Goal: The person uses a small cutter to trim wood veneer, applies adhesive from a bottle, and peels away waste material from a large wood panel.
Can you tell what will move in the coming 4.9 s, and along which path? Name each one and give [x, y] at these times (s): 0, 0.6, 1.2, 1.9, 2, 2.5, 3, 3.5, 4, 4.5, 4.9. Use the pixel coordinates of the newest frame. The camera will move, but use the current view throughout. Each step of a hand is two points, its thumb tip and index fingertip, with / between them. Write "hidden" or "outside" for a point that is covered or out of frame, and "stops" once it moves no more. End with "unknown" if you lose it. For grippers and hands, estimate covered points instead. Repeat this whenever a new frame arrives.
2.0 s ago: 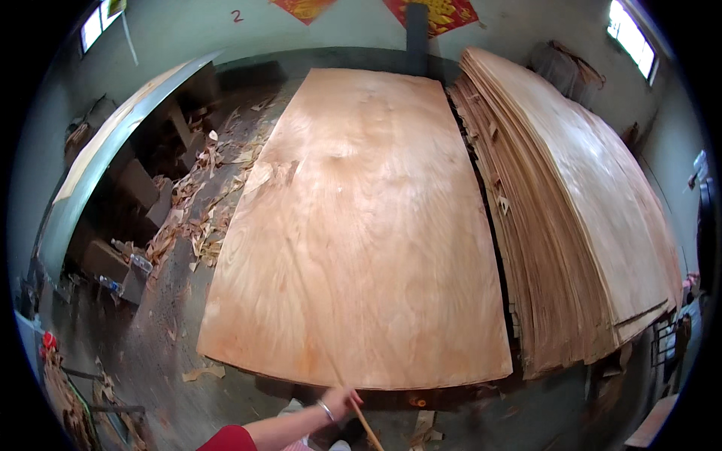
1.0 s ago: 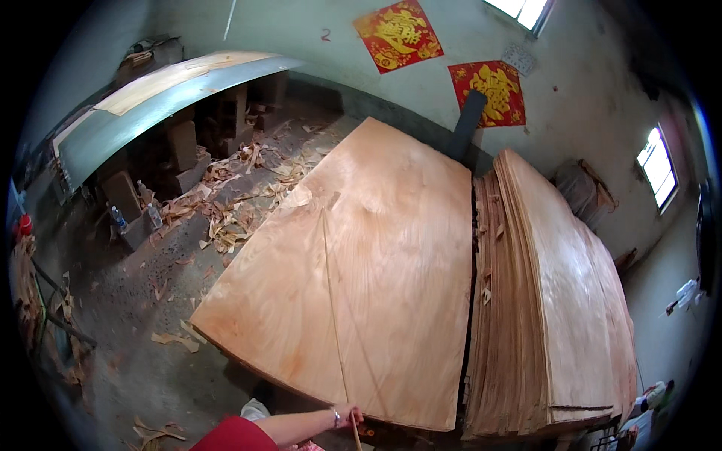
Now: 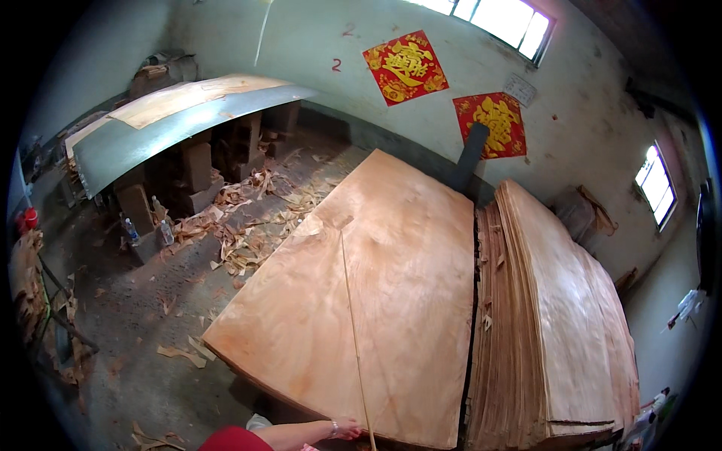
long thin bamboo stick: [353, 333] [314, 317] [281, 270] [272, 173] [258, 163] [234, 125] [230, 116] [235, 98] [229, 94] [229, 93] [224, 88]
small green and black cutter: hidden hidden hidden [266, 297] [250, 273] [235, 207] [228, 162] [241, 130] hidden hidden hidden
left hand: [359, 424]/[358, 424] [201, 423]/[204, 425] [155, 345]/[158, 347] [115, 309]/[117, 311] [105, 315]/[106, 317] [98, 205]/[99, 206] [129, 153]/[130, 153] [130, 147]/[131, 149] [139, 142]/[133, 148] [136, 134]/[132, 135] [143, 110]/[143, 110]
right hand: outside outside [290, 409]/[304, 411] [246, 289]/[262, 294] [234, 267]/[251, 276] [212, 203]/[219, 212] [220, 161]/[224, 169] [232, 132]/[235, 137] [229, 125]/[231, 128] [229, 128]/[233, 132] [225, 128]/[227, 133]

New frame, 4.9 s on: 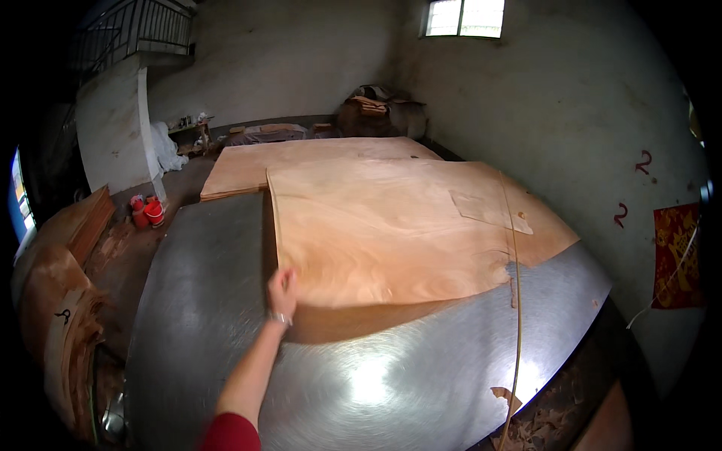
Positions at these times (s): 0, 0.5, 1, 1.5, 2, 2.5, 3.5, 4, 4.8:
long thin bamboo stick: [518, 282] [511, 316] [508, 323] [492, 340] [499, 303] [436, 290] [379, 271] stops
large veneer sheet with a notched edge: [406, 223] [390, 272] [351, 296] [321, 299] [296, 302] [374, 289] stops
veneer offcut with curved cutouts: [487, 210] [493, 231] [461, 265] [426, 289] [430, 278] [442, 285] stops
small green and black cutter: hidden outside outside outside outside [333, 443] [446, 446] [466, 424] [589, 366]
left hand: [296, 274]/[297, 271] [319, 426]/[319, 422] outside outside outside [314, 445]/[316, 428] [386, 432]/[376, 404] [419, 439]/[406, 415] [532, 364]/[532, 340]
right hand: outside outside outside outside outside [337, 415]/[335, 423] outside/[446, 435] [451, 430]/[449, 425] [586, 364]/[588, 364]

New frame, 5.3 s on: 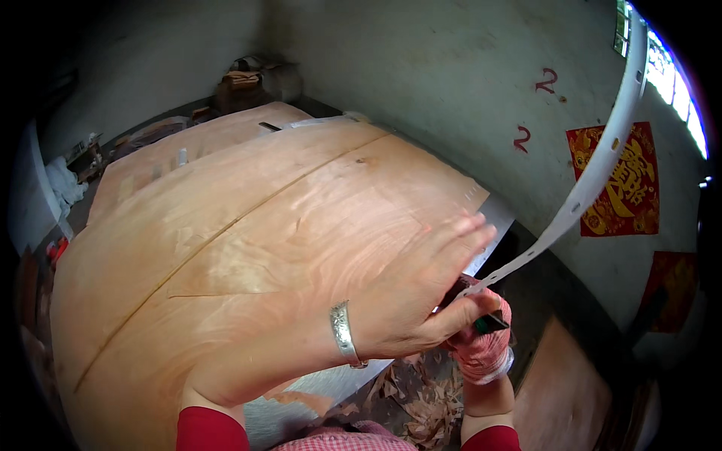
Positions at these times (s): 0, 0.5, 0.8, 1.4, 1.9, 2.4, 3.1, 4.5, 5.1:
small green and black cutter: [487, 324] [407, 306] [322, 370] [307, 383] [275, 368] [237, 362] [243, 366] [247, 354] [247, 355]
long white perforated tape: [592, 180] [282, 127] [296, 306] stops
short white tape strip: hidden hidden [305, 390] [305, 407] [280, 387] [242, 373] [233, 372] [223, 351] [221, 350]
left hand: [478, 308]/[487, 232] [346, 194]/[331, 147] outside/[258, 430] [240, 401]/[217, 380] [234, 397]/[217, 381] [224, 389]/[219, 379] [231, 386]/[228, 370] [229, 386]/[228, 371] [209, 402]/[190, 384]
right hand: [443, 318]/[444, 287] [365, 285]/[365, 284] [310, 376]/[298, 360] [293, 393]/[295, 392] [266, 376]/[270, 375] [234, 373]/[245, 368] [241, 375]/[251, 372] [232, 358]/[239, 360] [231, 358]/[237, 358]

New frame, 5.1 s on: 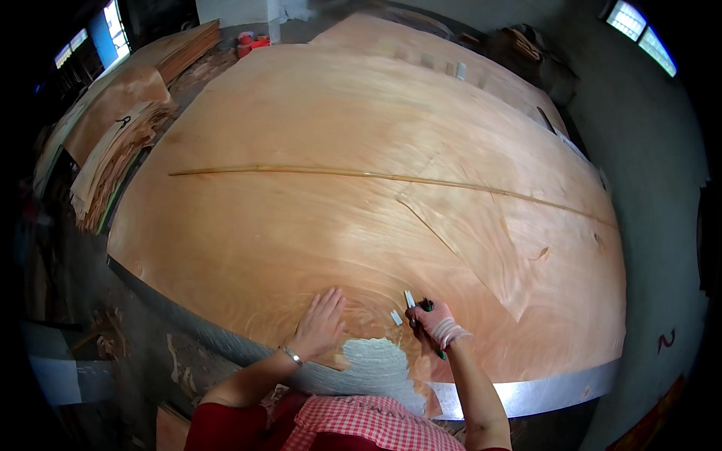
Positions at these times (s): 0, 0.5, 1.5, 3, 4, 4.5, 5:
veneer offcut with curved cutouts: [472, 231] [472, 231] [472, 231] [397, 271] [366, 286] [360, 285] [345, 301]
small green and black cutter: [426, 324] [426, 322] [451, 314] [477, 373] [453, 343] [458, 343] [459, 370]
short white tape strip: [410, 300] [409, 299] [359, 295] hidden hidden hidden hidden
left hand: [341, 324]/[341, 295] [337, 312]/[334, 284] [343, 277]/[348, 268] [296, 260]/[287, 248] [329, 334]/[330, 333] [316, 303]/[316, 307] [304, 337]/[302, 342]
right hand: [409, 312]/[412, 316] [408, 310]/[411, 316] [444, 317]/[455, 315] [499, 325]/[488, 333] [443, 349]/[454, 338] [457, 349]/[453, 336] [445, 357]/[446, 360]

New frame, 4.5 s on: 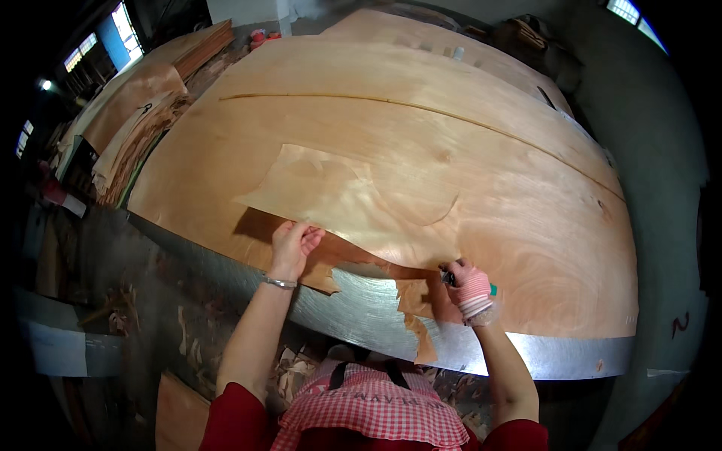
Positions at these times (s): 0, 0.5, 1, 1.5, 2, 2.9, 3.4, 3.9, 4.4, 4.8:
veneer offcut with curved cutouts: [350, 212] [338, 233] [337, 233] [340, 235] [332, 238] [335, 237] [328, 229] stops
small green and black cutter: [450, 277] [453, 309] [439, 301] [425, 311] [426, 313] [436, 301] [324, 273] [337, 254] [364, 244] [370, 244]
left hand: [307, 223]/[307, 227] [298, 269]/[296, 275] [297, 267]/[298, 271] [299, 271]/[299, 277] [301, 275]/[301, 283] [325, 284]/[304, 271] [330, 287]/[293, 265] [332, 286]/[305, 265] [353, 279]/[337, 257] [390, 281]/[388, 264]
right hand: [449, 284]/[444, 270] [437, 293]/[439, 298] [432, 304]/[444, 303] [427, 316]/[437, 316] [428, 318]/[438, 314] [432, 306]/[439, 302] [329, 277]/[326, 270] [348, 255]/[347, 251] [373, 247]/[377, 245] [380, 250]/[384, 245]

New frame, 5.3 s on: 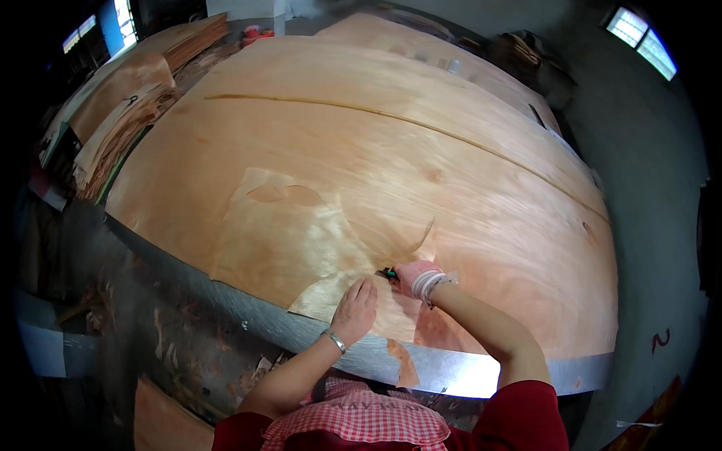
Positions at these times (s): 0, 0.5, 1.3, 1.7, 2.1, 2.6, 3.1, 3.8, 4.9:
veneer offcut with curved cutouts: [310, 242] [310, 242] [310, 242] [310, 242] [310, 242] [323, 238] [320, 210] [516, 195] [516, 195]
small green and black cutter: [388, 273] [396, 292] [405, 309] [400, 332] [402, 346] [378, 226] [372, 189] [437, 396] hidden
small brown veneer scrap: [403, 364] [403, 364] [403, 364] [403, 364] [403, 364] [403, 364] [403, 364] [403, 398] hidden
left hand: [375, 306]/[375, 285] [379, 313]/[379, 285] [389, 322]/[396, 296] [386, 323]/[393, 296] [391, 333]/[396, 296] [391, 336]/[391, 299] [395, 338]/[397, 302] [377, 314]/[388, 294] [422, 385]/[444, 362]
right hand: [396, 282]/[402, 279] [399, 303]/[405, 306] [403, 318]/[410, 324] [396, 336]/[404, 343] [397, 355]/[407, 358] [366, 241]/[380, 229] [380, 198]/[386, 195] [426, 396]/[426, 390] unknown

